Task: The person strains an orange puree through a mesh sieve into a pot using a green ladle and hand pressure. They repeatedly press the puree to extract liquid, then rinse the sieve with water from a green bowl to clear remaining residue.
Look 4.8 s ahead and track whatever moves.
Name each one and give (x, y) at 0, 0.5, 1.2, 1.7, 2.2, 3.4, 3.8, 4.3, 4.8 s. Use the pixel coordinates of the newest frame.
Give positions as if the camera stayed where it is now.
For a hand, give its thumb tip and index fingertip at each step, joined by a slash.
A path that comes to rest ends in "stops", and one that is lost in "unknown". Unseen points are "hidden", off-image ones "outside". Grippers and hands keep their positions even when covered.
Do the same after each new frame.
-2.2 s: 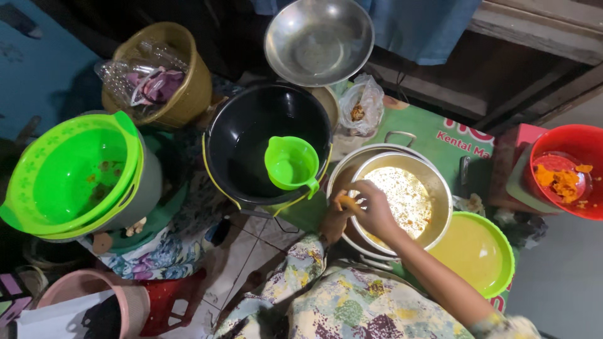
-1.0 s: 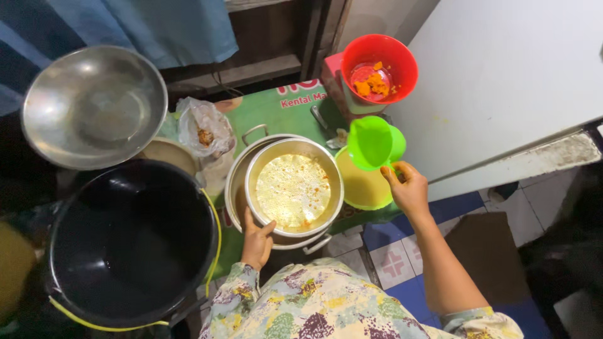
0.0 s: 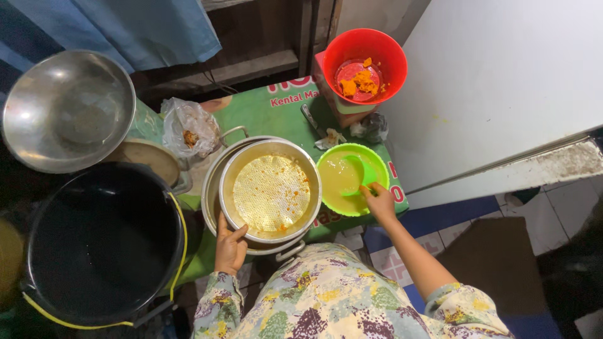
green plastic ladle cup: (361, 173) (354, 178) (328, 170) (319, 176) (318, 176) (314, 176) (307, 178) (292, 179) (297, 173)
right hand: (362, 187)/(367, 188) (378, 189)/(375, 192) (362, 177)/(361, 180) (347, 180)/(348, 182) (344, 182)/(345, 183) (328, 188)/(338, 184) (320, 194)/(328, 189) (304, 208)/(309, 205) (320, 188)/(325, 182)

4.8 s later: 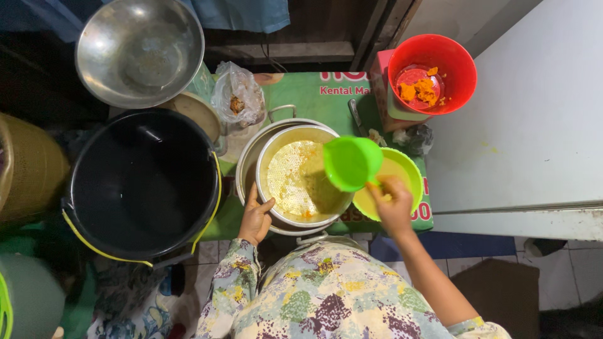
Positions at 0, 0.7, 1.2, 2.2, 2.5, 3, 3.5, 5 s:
green plastic ladle cup: (352, 163) (391, 172) (389, 171) (388, 180) (387, 177) (374, 164) (366, 167) (391, 163)
right hand: (368, 185)/(375, 180) (409, 190)/(408, 194) (407, 187)/(405, 191) (390, 198)/(397, 197) (407, 193)/(406, 195) (397, 184)/(398, 182) (373, 189)/(382, 183) (400, 182)/(408, 181)

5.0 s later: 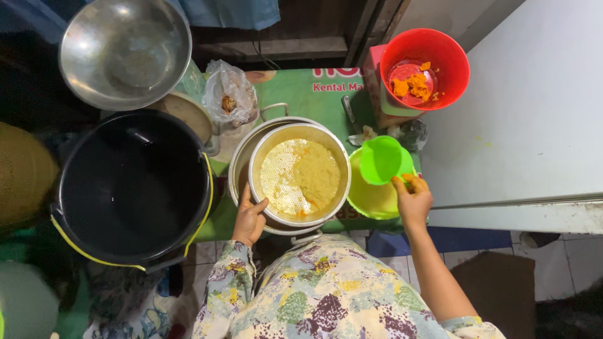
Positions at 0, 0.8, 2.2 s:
green plastic ladle cup: (385, 160) (384, 178) (330, 167)
right hand: (395, 179)/(403, 178) (381, 196)/(389, 192) (357, 180)/(357, 178)

